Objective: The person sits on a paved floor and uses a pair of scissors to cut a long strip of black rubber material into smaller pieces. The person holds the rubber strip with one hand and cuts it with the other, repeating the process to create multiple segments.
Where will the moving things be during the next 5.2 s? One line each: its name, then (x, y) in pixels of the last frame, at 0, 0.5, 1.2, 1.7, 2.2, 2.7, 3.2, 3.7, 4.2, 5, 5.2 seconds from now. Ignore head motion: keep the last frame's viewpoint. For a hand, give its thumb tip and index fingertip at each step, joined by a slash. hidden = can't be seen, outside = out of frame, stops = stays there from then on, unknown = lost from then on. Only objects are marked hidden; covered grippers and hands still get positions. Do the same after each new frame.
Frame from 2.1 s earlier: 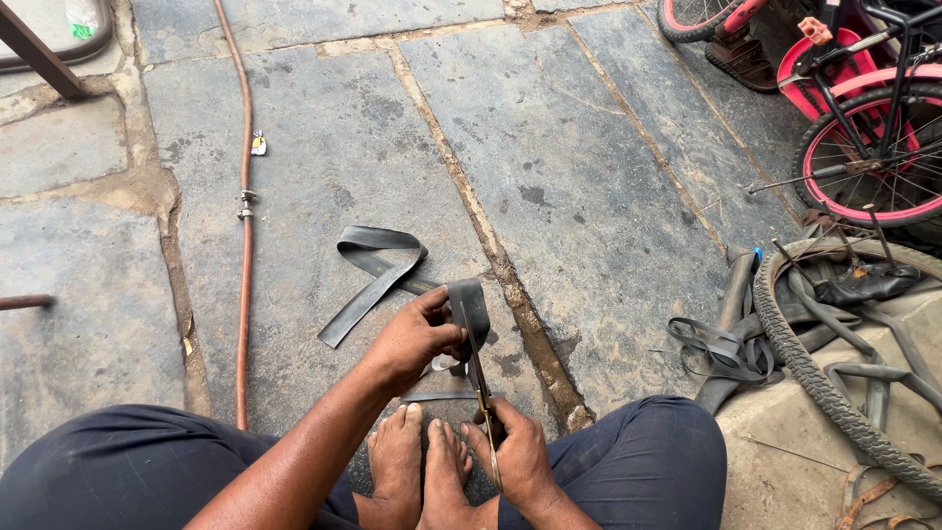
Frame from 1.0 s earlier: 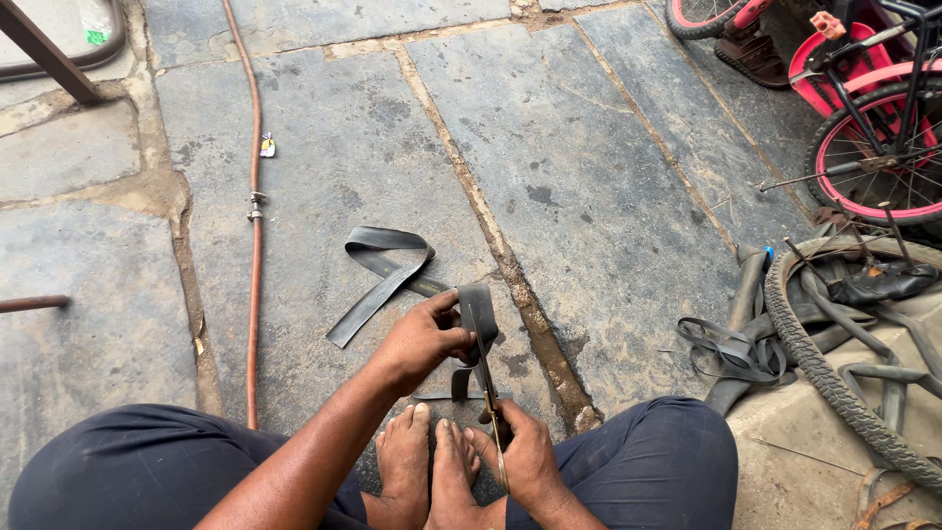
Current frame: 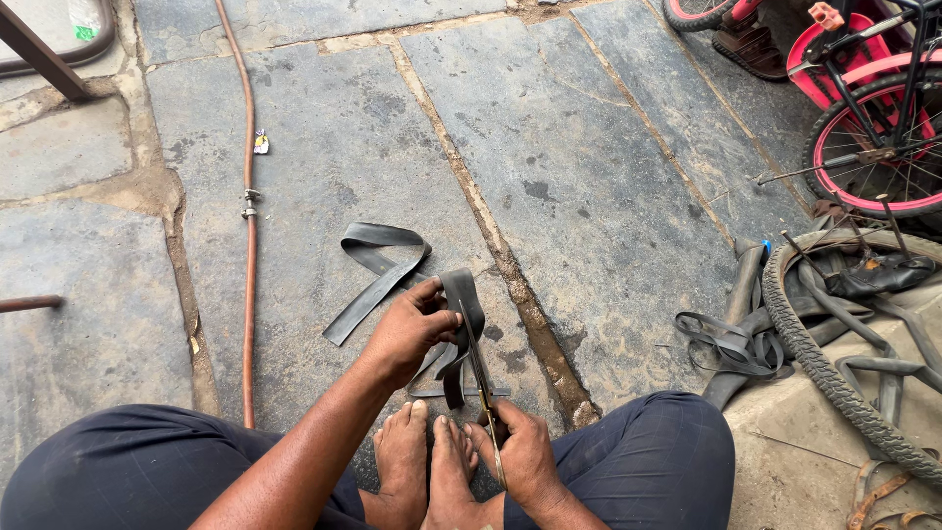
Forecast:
left hand: (459, 321)/(464, 287) (463, 326)/(469, 293) (457, 320)/(465, 293) (463, 329)/(469, 303) (467, 335)/(473, 303) (452, 320)/(461, 298) (458, 325)/(467, 306) (457, 321)/(464, 291) stops
right hand: (468, 427)/(483, 422) (467, 427)/(483, 421) (469, 426)/(479, 413) (469, 427)/(482, 421) (466, 428)/(480, 420) (464, 428)/(475, 417) (459, 427)/(473, 408) (452, 428)/(471, 405) (460, 423)/(473, 401) (465, 422)/(477, 409) (467, 422)/(479, 411)

